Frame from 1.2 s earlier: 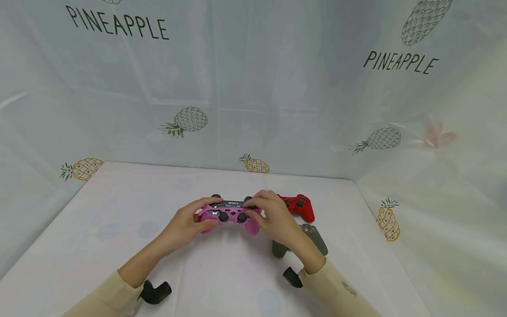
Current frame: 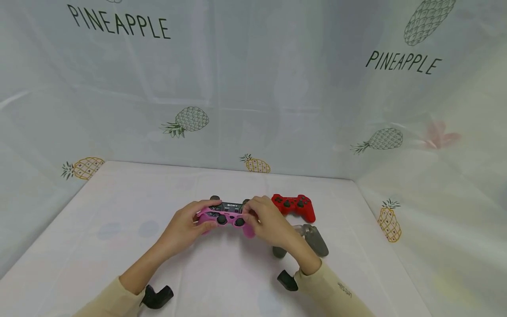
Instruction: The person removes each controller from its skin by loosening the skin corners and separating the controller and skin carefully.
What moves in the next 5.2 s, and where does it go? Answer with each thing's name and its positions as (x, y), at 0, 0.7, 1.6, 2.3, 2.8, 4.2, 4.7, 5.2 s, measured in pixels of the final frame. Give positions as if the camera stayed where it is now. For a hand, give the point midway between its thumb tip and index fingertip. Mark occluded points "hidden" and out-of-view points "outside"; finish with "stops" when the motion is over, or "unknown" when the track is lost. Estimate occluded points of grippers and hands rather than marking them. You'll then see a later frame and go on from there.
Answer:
pink silicone controller skin: (229, 217) (226, 218) (228, 216) (230, 215) (229, 216) (220, 220) stops
right hand: (244, 221) (245, 224) (246, 224) (245, 218) (240, 216) (229, 221) (228, 225) (229, 227)

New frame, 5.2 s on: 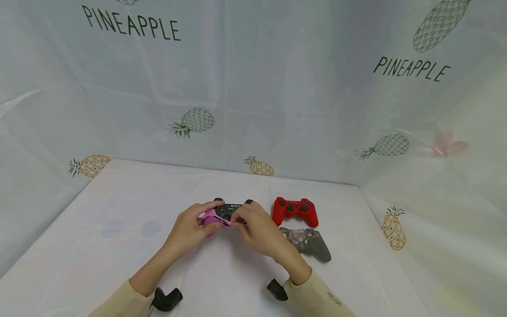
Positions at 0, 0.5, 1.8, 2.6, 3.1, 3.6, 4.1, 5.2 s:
black game controller: (231, 211) (233, 211) (231, 208) (225, 202) (226, 209) (226, 212) (226, 221) (226, 227)
pink silicone controller skin: (223, 221) (225, 224) (227, 216) (225, 210) (225, 217) (224, 220) (224, 229) (225, 234)
left hand: (221, 218) (222, 216) (220, 213) (209, 208) (209, 213) (207, 220) (208, 231) (205, 243)
right hand: (232, 228) (232, 231) (232, 219) (246, 216) (245, 222) (244, 226) (246, 238) (245, 243)

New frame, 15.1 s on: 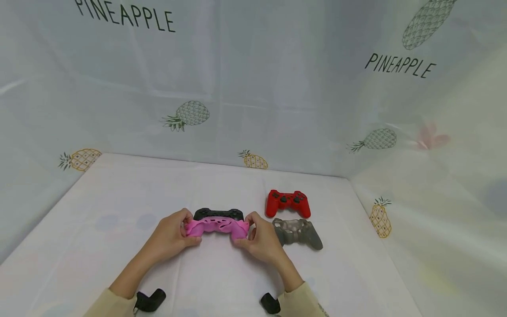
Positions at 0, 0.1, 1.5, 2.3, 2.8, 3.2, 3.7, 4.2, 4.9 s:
left hand: (194, 237) (194, 236) (191, 232) (192, 232) (193, 231) (195, 227) stops
right hand: (239, 237) (239, 236) (242, 237) (242, 233) (242, 231) (242, 229) stops

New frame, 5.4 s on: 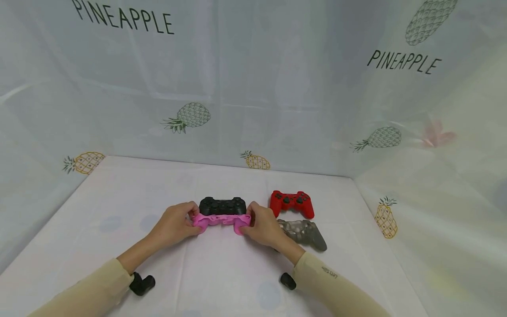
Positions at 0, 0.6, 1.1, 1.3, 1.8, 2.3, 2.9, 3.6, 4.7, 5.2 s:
black game controller: (223, 208) (223, 206) (222, 204) (222, 203) (222, 200) (221, 200) (222, 199) (227, 197) stops
left hand: (199, 227) (200, 225) (199, 223) (198, 222) (197, 219) (196, 217) (197, 218) (200, 215) (201, 228) (202, 223)

